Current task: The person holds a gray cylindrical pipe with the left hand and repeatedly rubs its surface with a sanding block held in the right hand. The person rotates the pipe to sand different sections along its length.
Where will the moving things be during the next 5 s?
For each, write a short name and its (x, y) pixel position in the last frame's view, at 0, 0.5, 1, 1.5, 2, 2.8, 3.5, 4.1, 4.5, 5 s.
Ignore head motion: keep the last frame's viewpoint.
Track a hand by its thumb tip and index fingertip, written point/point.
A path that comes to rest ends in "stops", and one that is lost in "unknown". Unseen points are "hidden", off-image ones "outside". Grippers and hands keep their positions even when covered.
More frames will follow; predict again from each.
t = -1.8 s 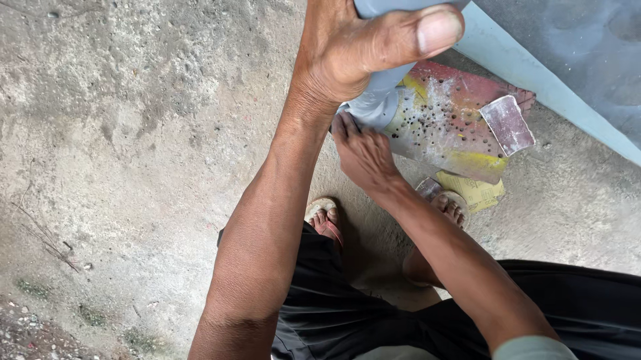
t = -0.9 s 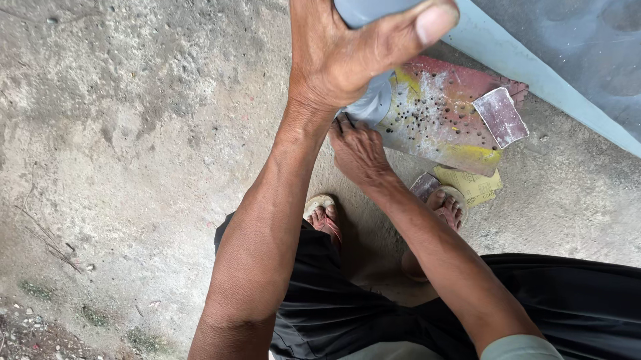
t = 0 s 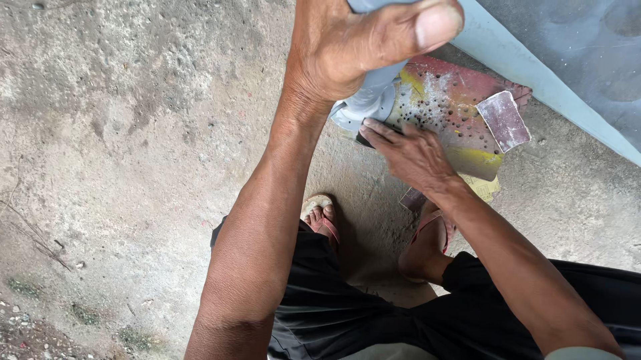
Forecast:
gray cylindrical pipe: (381, 78) (375, 61) (395, 65) outside outside outside outside outside outside outside
dark gray sanding block: (375, 134) (394, 112) (394, 101) (393, 109) (399, 91) (382, 126) (403, 93) (387, 120) (400, 94) (388, 118)
left hand: (445, 40)/outside (407, 11)/outside (429, 37)/outside (441, 23)/outside (437, 24)/outside (438, 41)/outside (472, 18)/outside outside (500, 5)/outside (492, 11)/outside
right hand: (393, 147)/(363, 130) (417, 132)/(382, 111) (411, 117)/(383, 106) (407, 123)/(373, 114) (405, 109)/(380, 100) (395, 133)/(372, 119) (411, 114)/(390, 96) (402, 132)/(377, 116) (411, 115)/(389, 96) (404, 138)/(380, 114)

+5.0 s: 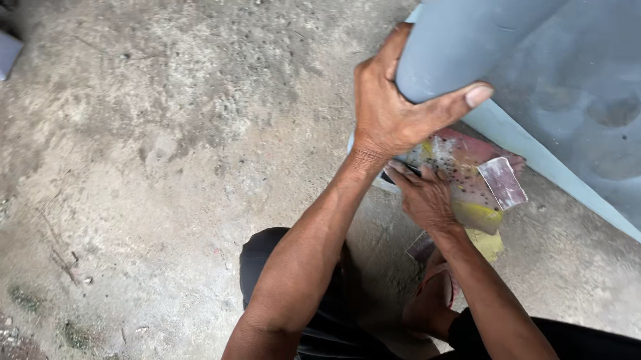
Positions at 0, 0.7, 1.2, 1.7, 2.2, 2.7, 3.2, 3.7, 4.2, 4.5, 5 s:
gray cylindrical pipe: (456, 52) (423, 62) (409, 64) (417, 64) (402, 79) (409, 71) (398, 89) (402, 71) (398, 67) (391, 65) (385, 42)
dark gray sanding block: (400, 171) (400, 171) (405, 148) (379, 183) (402, 158) (390, 178) (407, 159) (399, 159) (398, 168) (390, 180) (386, 162)
left hand: (476, 94)/(442, 38) (466, 96)/(439, 47) (448, 94)/(428, 57) (455, 99)/(434, 47) (460, 90)/(423, 57) (458, 99)/(422, 57) (463, 87)/(414, 51) (448, 102)/(416, 66) (427, 106)/(404, 69) (408, 98)/(369, 37) (449, 82)/(407, 63)
right hand: (413, 190)/(392, 167) (409, 177)/(388, 165) (415, 169)/(392, 155) (390, 190)/(375, 172) (405, 175)/(388, 163) (403, 185)/(383, 171) (406, 179)/(388, 164) (416, 167)/(394, 157) (411, 175)/(384, 166) (399, 199)/(383, 180) (382, 168)/(392, 155)

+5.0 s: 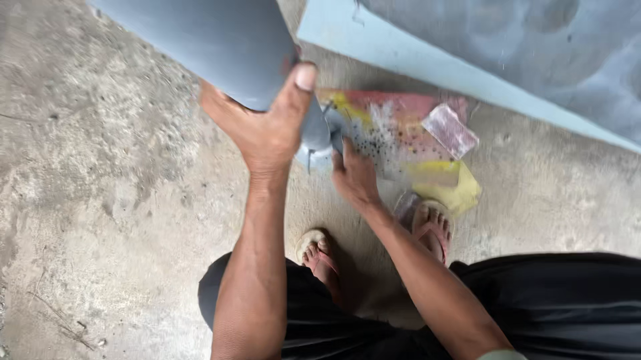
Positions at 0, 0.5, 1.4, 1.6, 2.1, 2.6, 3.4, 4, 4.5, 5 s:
gray cylindrical pipe: (230, 55) (294, 6) outside outside outside (236, 36) (252, 67) (256, 85) (287, 84) (301, 92)
dark gray sanding block: (338, 143) (347, 133) hidden hidden (335, 127) (341, 142) (341, 135) (355, 167) (368, 171) (355, 172)
left hand: (305, 78)/(273, 63) (341, 55)/(282, 29) (352, 45)/(282, 18) (346, 45)/(273, 23) (321, 45)/(253, 52) (321, 59)/(252, 58) (322, 67)/(242, 58) (299, 96)/(241, 68) (352, 78)/(279, 42) (353, 74)/(273, 51)
right hand: (335, 151)/(343, 134) (338, 136)/(344, 122) (327, 141)/(342, 109) (333, 134)/(343, 114) (332, 135)/(338, 117) (331, 146)/(339, 131) (332, 142)/(337, 123) (347, 180)/(347, 168) (359, 177)/(361, 172) (340, 169)/(340, 161)

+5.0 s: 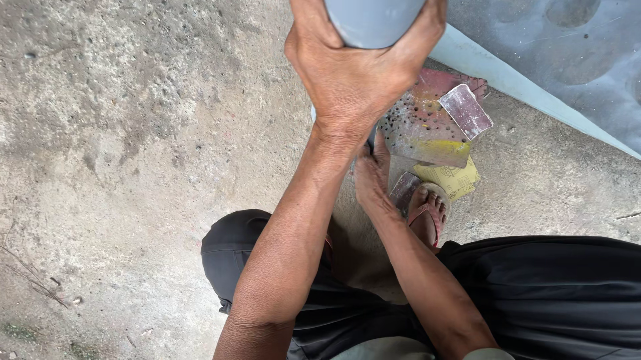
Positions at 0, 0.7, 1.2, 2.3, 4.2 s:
gray cylindrical pipe: (373, 22) (376, 17) outside outside hidden
left hand: (431, 7)/outside (433, 4)/outside (440, 5)/outside outside unknown
right hand: (356, 135)/(356, 128) (355, 131)/(362, 117) (368, 110)/(370, 103) (365, 111)/(376, 93) (364, 87)/(376, 71)

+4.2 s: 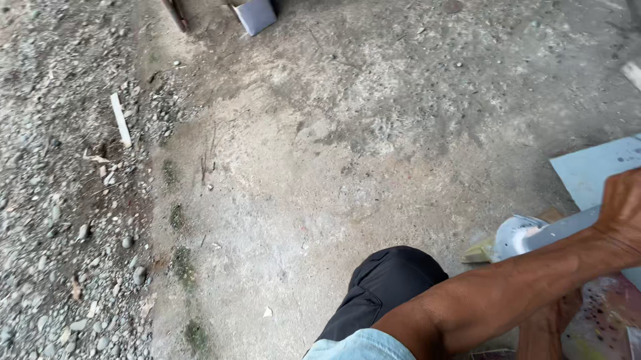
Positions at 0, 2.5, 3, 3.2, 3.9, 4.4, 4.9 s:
dark gray sanding block: hidden (534, 276) (533, 279) (521, 280) (527, 280) (537, 280) (540, 288)
right hand: (545, 262)/(565, 261) (521, 302)/(516, 268) (523, 302)/(514, 272) (524, 295)/(517, 268) (521, 293)/(513, 270) (532, 305)/(529, 272) (511, 306)/(514, 275)

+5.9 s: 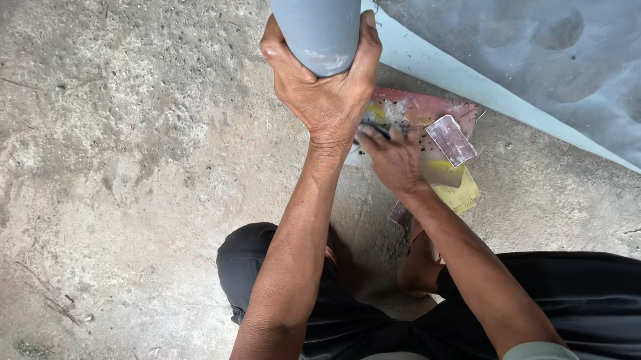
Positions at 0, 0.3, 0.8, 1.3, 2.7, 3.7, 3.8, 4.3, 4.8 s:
gray cylindrical pipe: (320, 38) (348, 42) (333, 52) outside (328, 57) (329, 53) (337, 52) (339, 51) (335, 46)
dark gray sanding block: (373, 131) (367, 131) (359, 140) (360, 136) (354, 148) (339, 147) (337, 143) (334, 143) (331, 138)
left hand: (376, 24)/(298, 12) (389, 55)/(326, 5) (379, 54)/(343, 33) (370, 36)/(333, 15) (371, 49)/(328, 24) (373, 57)/(341, 35) (385, 62)/(353, 32) (380, 59)/(343, 21) (379, 60)/(345, 29)
right hand: (374, 150)/(354, 137) (376, 153)/(354, 133) (371, 159)/(349, 147) (366, 139)/(354, 128) (366, 157)/(349, 141) (351, 162)/(328, 149) (348, 162)/(329, 146) (337, 156)/(329, 143) (324, 154)/(325, 151)

